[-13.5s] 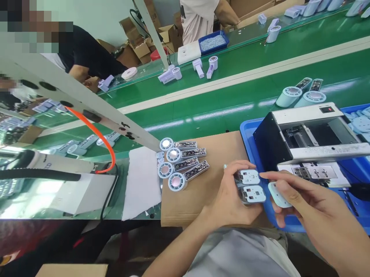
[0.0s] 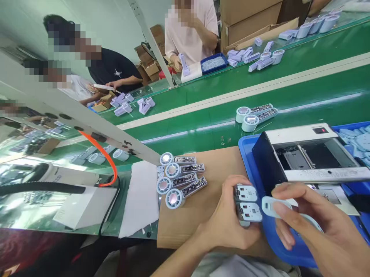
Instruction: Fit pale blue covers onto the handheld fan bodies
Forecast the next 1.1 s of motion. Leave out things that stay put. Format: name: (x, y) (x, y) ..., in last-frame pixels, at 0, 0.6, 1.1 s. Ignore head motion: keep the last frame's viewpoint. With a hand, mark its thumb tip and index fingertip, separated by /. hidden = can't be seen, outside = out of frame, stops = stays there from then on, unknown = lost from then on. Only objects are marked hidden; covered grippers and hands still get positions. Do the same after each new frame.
pair of pale blue fan bodies: (247, 204) (251, 217) (257, 225)
pale blue cover: (276, 207) (248, 202) (260, 211)
pale blue cover: (310, 223) (272, 215) (262, 233)
left hand: (255, 230)/(249, 189) (269, 239)/(242, 202) outside/(255, 216)
right hand: (269, 205)/(272, 208) (251, 196)/(259, 196) (257, 213)/(253, 199)

